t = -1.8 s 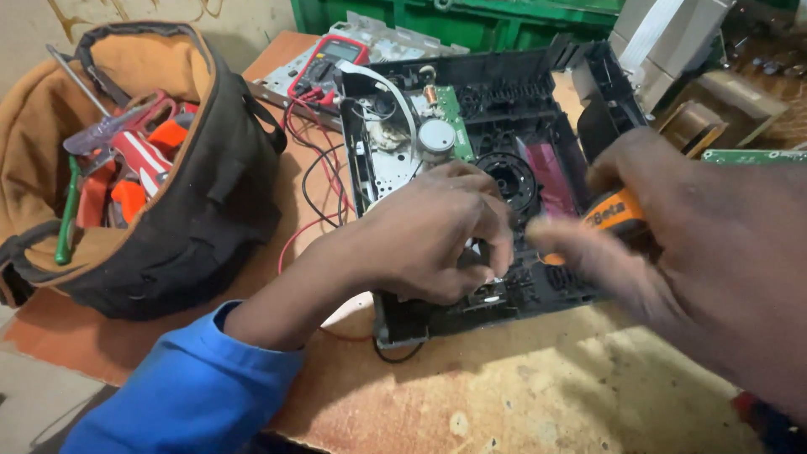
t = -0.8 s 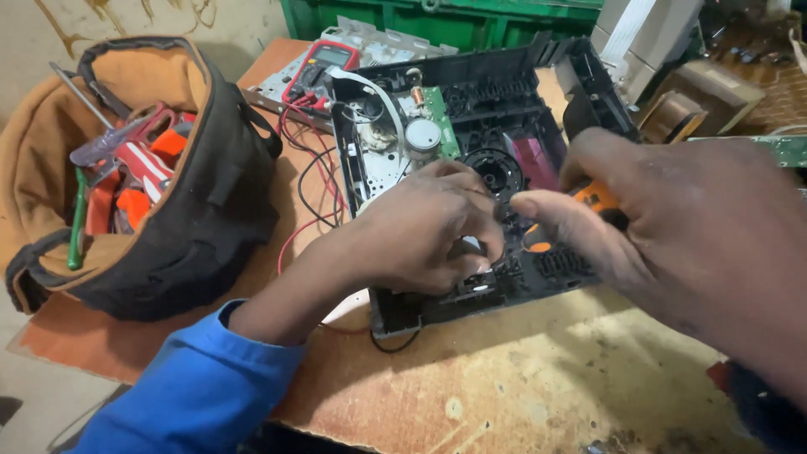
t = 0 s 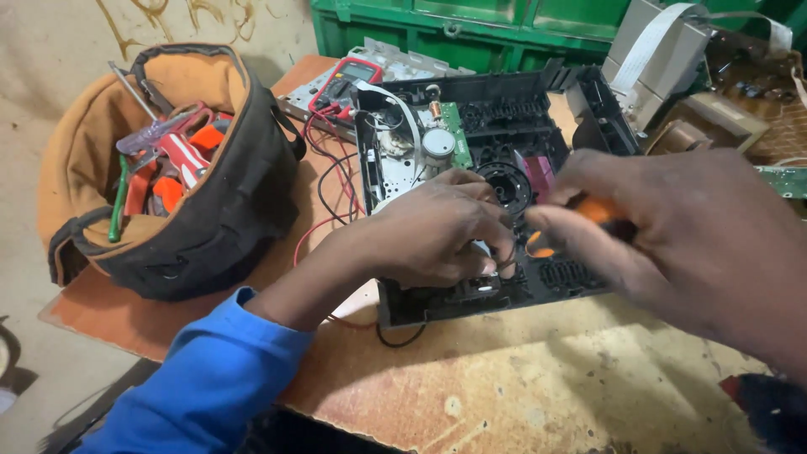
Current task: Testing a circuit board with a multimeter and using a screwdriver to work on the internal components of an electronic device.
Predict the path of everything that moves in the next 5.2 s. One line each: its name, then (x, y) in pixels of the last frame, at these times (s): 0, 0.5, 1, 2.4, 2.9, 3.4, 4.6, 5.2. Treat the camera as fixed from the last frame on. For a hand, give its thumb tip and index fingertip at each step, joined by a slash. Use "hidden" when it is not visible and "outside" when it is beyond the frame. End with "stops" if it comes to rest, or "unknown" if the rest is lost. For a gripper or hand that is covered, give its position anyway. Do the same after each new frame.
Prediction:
orange and black screwdriver: (585, 217) (573, 223) (592, 217) outside outside (740, 169) (456, 229) (385, 279)
black cassette player chassis: (498, 189) (490, 190) (491, 191) (518, 173) (518, 173) (522, 202) (470, 183) (474, 184)
left hand: (484, 270)/(500, 272) (492, 272)/(498, 271) (485, 270)/(502, 276) (758, 228)/(743, 242) (738, 217)/(740, 223) (440, 196)/(442, 200) (406, 263)/(410, 241) (406, 265)/(419, 246)
right hand: (540, 228)/(551, 213) (574, 258)/(556, 219) (537, 229)/(572, 223) outside unknown

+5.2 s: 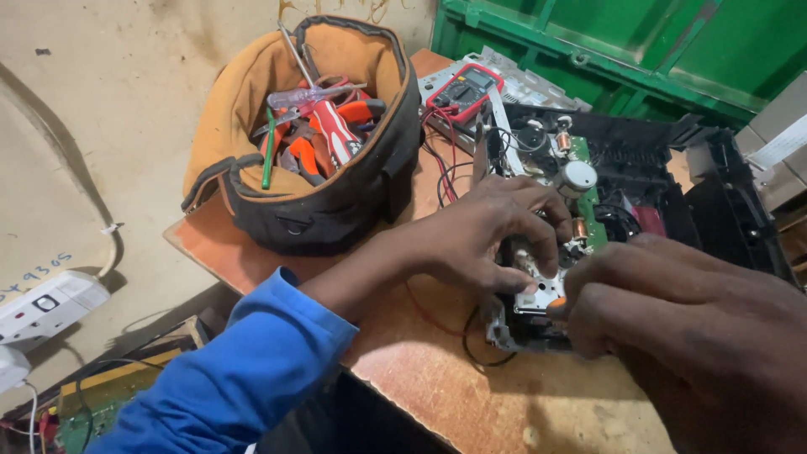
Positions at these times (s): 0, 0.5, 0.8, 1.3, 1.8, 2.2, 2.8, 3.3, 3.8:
orange and black screwdriver: (561, 305) (563, 305) (562, 297) (609, 308) (623, 279) (630, 269) (618, 256) (610, 280) (625, 246)
black cassette player chassis: (624, 227) (621, 223) (619, 219) (622, 219) (615, 225) (613, 219) (622, 217) (637, 211) (652, 223)
left hand: (535, 289)/(551, 273) (535, 289)/(537, 287) (523, 293)/(535, 296) (511, 311)/(518, 307) (508, 308)/(513, 305) (513, 315)/(518, 302) (522, 285)/(561, 257) (498, 285)/(533, 279) (490, 293)/(499, 307)
right hand: (589, 309)/(594, 355) (598, 301)/(564, 314) (561, 297)/(587, 298) (566, 309)/(583, 282) (557, 305)/(623, 247) (566, 279)/(626, 262) (558, 284)/(636, 246) (619, 317)/(591, 287) (575, 243)/(611, 225)

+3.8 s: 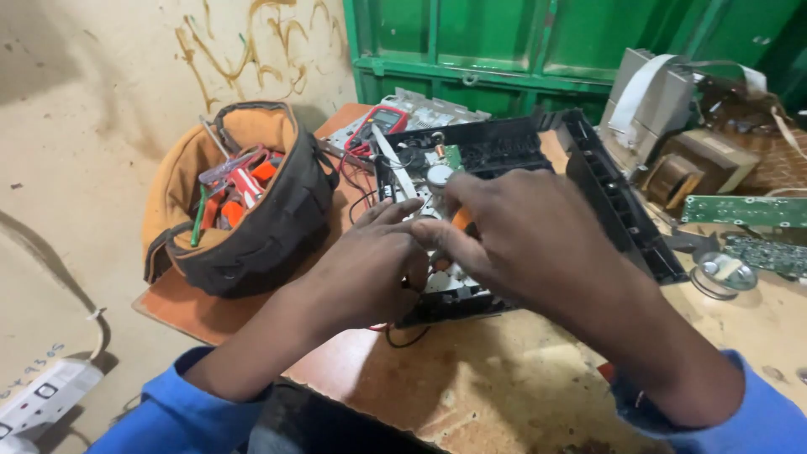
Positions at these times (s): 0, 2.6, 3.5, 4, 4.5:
orange and black screwdriver: (459, 224) (689, 172) (582, 168) (523, 198) (605, 300)
black cassette player chassis: (517, 202) (534, 217) (508, 235) (501, 234) (499, 234)
left hand: (400, 289)/(412, 299) (436, 155)/(419, 155) (423, 156)/(416, 170) (436, 187)/(407, 186) (430, 192)/(397, 187)
right hand: (413, 231)/(453, 212) (710, 167)/(690, 164) (551, 185)/(564, 164) (498, 208)/(503, 201) (593, 288)/(601, 297)

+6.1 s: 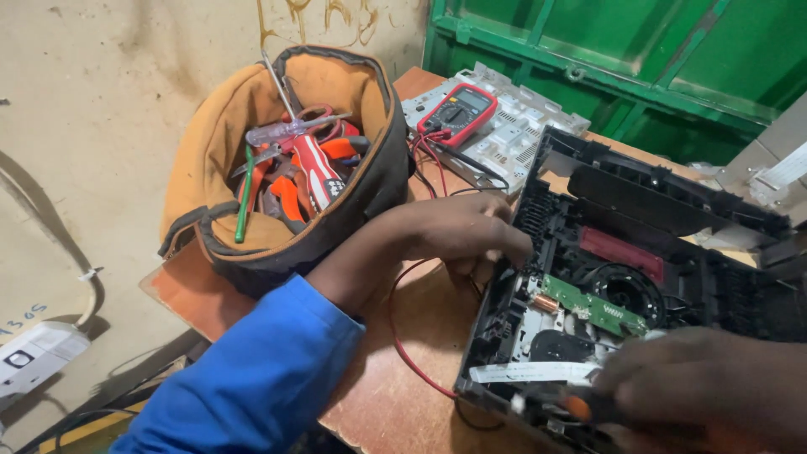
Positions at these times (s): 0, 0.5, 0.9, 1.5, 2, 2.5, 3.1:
orange and black screwdriver: (593, 407) (758, 275) (732, 300) (655, 372) (658, 370) (664, 370) (640, 369)
left hand: (526, 257)/(504, 263) (507, 258)/(497, 274) (524, 258)/(507, 278) (513, 255)/(498, 291) (513, 254)/(498, 287) (515, 252)/(496, 284) (513, 249)/(497, 277)
right hand: (622, 391)/(594, 411) (714, 275)/(681, 277) unknown

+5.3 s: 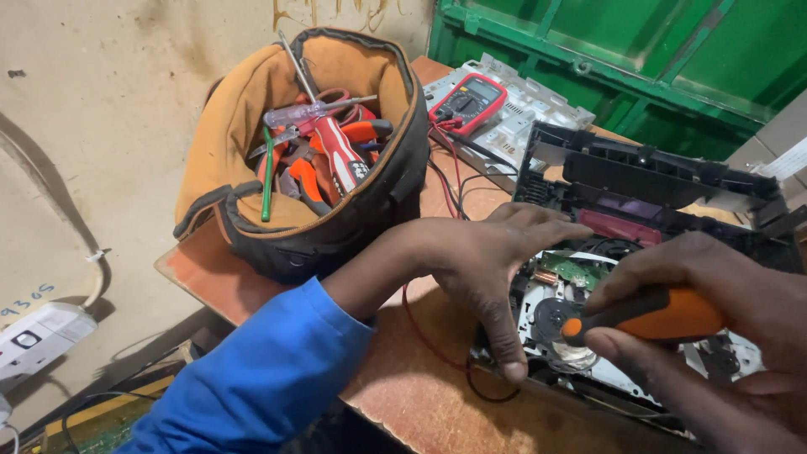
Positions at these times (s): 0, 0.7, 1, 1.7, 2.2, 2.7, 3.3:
orange and black screwdriver: hidden (576, 296) (558, 322) (596, 285) (596, 297) (617, 291) (627, 309)
black cassette player chassis: (637, 280) (637, 275) (641, 276) (633, 274) (626, 272) (623, 272) (627, 278)
left hand: (512, 376)/(589, 228) (493, 370)/(572, 254) (493, 357)/(556, 272) (490, 340)/(572, 240) (494, 346)/(568, 241) (494, 347)/(574, 238) (509, 357)/(594, 264)

